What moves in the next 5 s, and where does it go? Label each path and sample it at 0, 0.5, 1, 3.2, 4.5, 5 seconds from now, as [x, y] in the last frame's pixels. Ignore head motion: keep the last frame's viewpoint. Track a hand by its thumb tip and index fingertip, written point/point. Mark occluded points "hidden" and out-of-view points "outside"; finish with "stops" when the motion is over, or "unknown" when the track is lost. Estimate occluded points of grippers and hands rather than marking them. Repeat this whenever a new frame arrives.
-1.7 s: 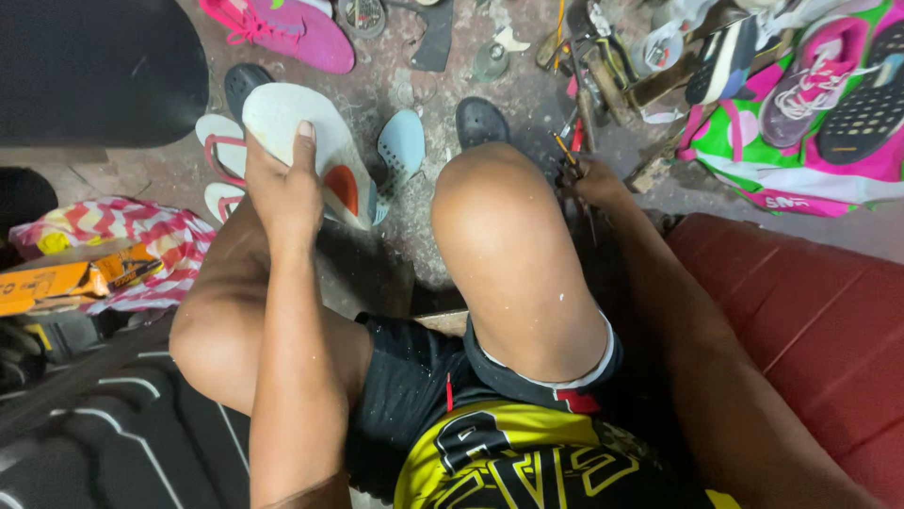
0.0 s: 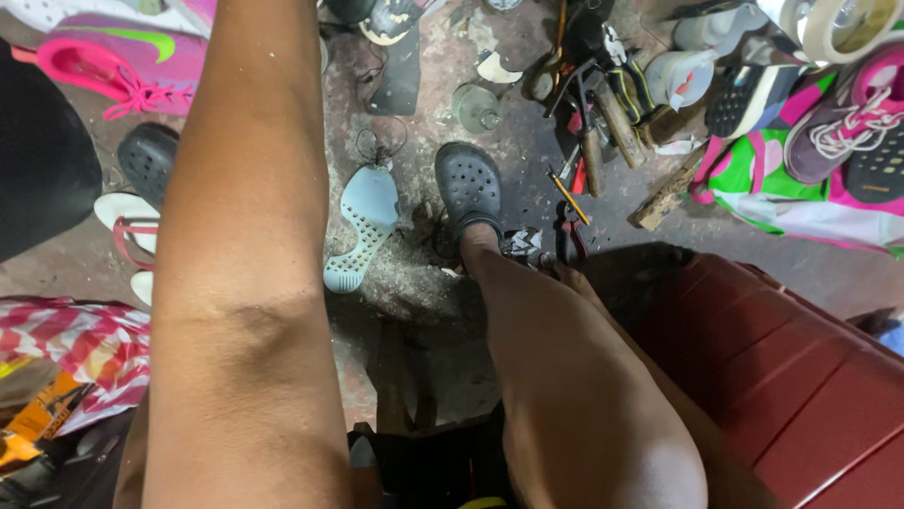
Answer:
right hand: [531, 273]/[543, 273] [527, 264]/[533, 255] [521, 255]/[537, 249] outside outside outside

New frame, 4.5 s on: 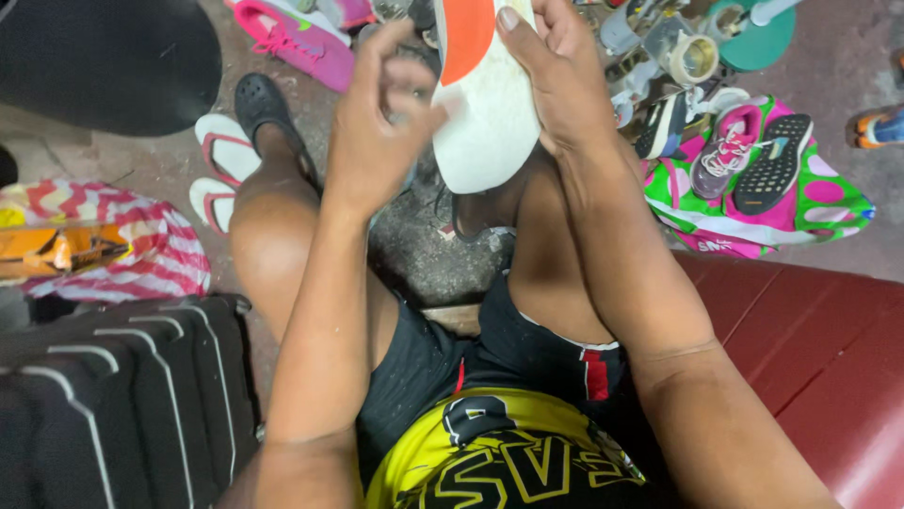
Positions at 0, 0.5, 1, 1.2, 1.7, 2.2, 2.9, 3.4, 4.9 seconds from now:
light blue sneaker with white and orange sole: [483, 92] [501, 57] [389, 68] [387, 66] [379, 34] [399, 14] [444, 69] [449, 77] outside
left hand: [453, 111]/[409, 23] [436, 77]/[446, 52] [351, 29]/outside [327, 12]/outside [259, 21]/[281, 4] [362, 65]/outside [447, 117]/outside [446, 130]/outside [540, 390]/[572, 376]
right hand: [502, 15]/outside [533, 5]/outside [443, 105]/[440, 28] [436, 114]/[434, 36] [436, 103]/[440, 28] [452, 108]/[464, 9] [454, 83]/[475, 30] [455, 86]/[476, 55] [559, 44]/[574, 22]

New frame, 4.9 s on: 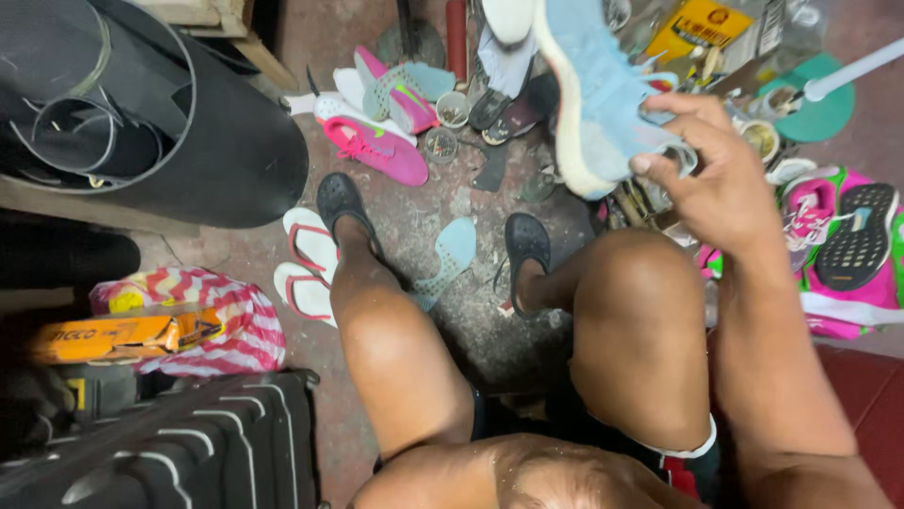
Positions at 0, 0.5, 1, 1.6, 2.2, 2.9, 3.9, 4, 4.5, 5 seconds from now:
small crumpled gray-white rag: hidden hidden hidden hidden [571, 304] hidden [565, 257] [571, 261] stops
left hand: outside [643, 394]/[681, 372] [634, 333]/[622, 314] [506, 274]/[503, 259] [482, 287]/[466, 278] [483, 246]/[486, 243] [564, 243]/[561, 226] [568, 245]/[568, 232] [562, 249]/[556, 236] [564, 251]/[558, 246]

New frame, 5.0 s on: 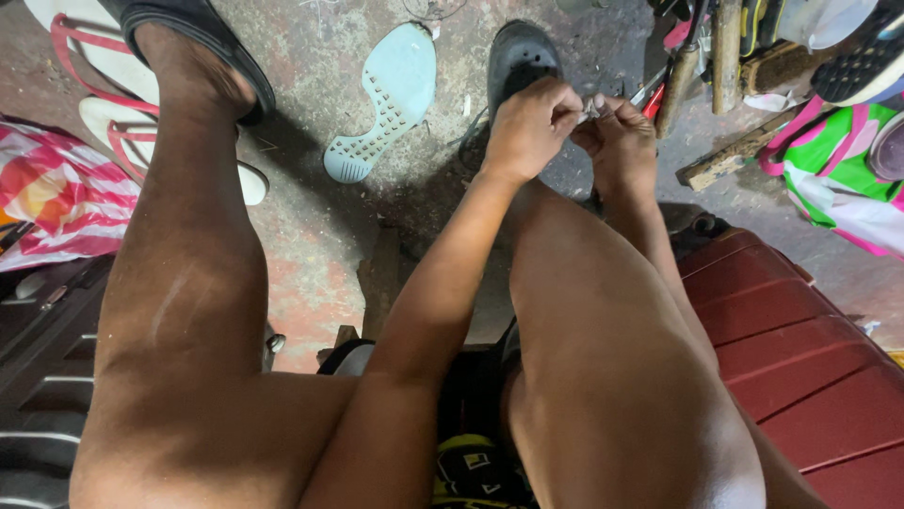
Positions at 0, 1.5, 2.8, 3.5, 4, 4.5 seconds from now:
light blue perforated rubber outsole: [388, 98] [388, 98] [388, 98] [399, 73] [386, 72] [243, 356]
small crumpled gray-white rag: [589, 109] hidden [634, 17] [607, 137] [721, 120] outside
small clear bottle: hidden [551, 47] hidden hidden outside outside
left hand: [579, 114]/[571, 105] [554, 96]/[523, 51] unknown
right hand: [601, 90]/[590, 98] [613, 1]/[609, 11] [670, 8]/[651, 16] [638, 131]/[623, 129] [785, 194]/[769, 169] outside

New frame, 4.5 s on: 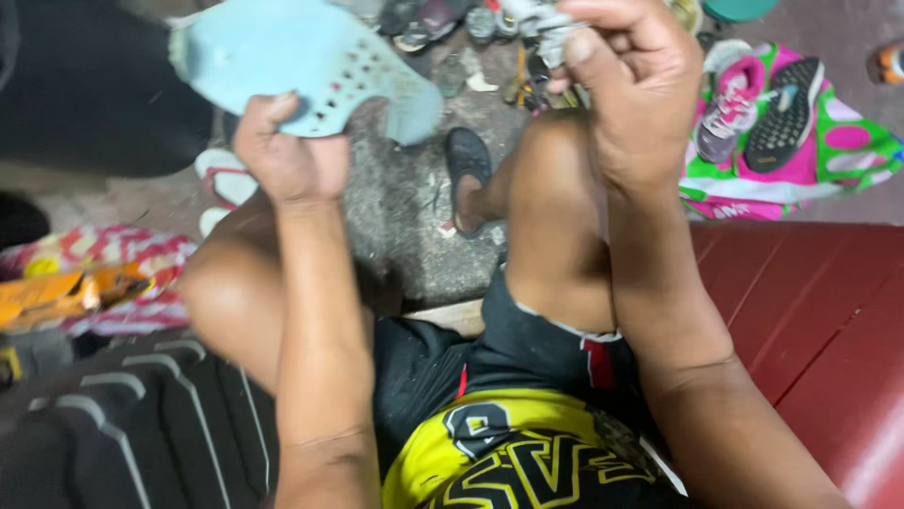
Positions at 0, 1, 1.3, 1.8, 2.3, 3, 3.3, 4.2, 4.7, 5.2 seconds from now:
light blue perforated rubber outsole: [311, 71] [315, 150] [321, 151] [335, 156] [353, 168] [334, 181] [300, 149] [318, 170] [315, 170] [310, 162]
small crumpled gray-white rag: [540, 25] [355, 124] [353, 139] [351, 104] [337, 102] [323, 146] [328, 190] [361, 130] [369, 142] [340, 189]
left hand: [282, 100]/[280, 42] [249, 129]/[287, 52] [271, 133]/[319, 62] [293, 124]/[345, 65] [309, 121]/[329, 69] [291, 136]/[330, 74] [250, 137]/[286, 70] [256, 147]/[295, 84] [249, 154]/[290, 88] [263, 157]/[320, 89]
right hand: [573, 48]/[572, 30] [382, 143]/[358, 128] [382, 148]/[376, 134] [360, 130]/[351, 114] [341, 112]/[341, 99] [320, 143]/[318, 128] [332, 187]/[325, 172] [365, 131]/[367, 118] [379, 153]/[382, 144] [347, 182]/[341, 169]

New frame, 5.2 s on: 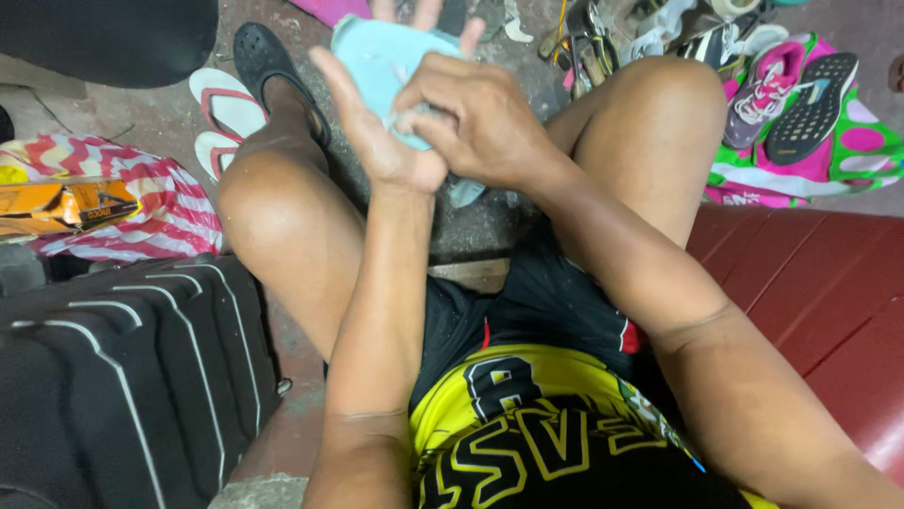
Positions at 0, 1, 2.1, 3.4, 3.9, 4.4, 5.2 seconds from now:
light blue perforated rubber outsole: [393, 73] [434, 109] [372, 83] [392, 101] [258, 15] [354, 53] [499, 111]
small crumpled gray-white rag: [405, 116] hidden [432, 96] hidden hidden [563, 168] hidden
metal scissors: hidden hidden hidden hidden hidden [596, 169] [601, 152]
left hand: [317, 65]/outside [376, 69]/[435, 27] [279, 80]/[355, 21] [303, 44]/[368, 26] [247, 42]/[223, 39] unknown
right hand: [413, 109]/[411, 92] [416, 28]/[425, 9] [433, 103]/[434, 89] [395, 82]/[402, 77] unknown

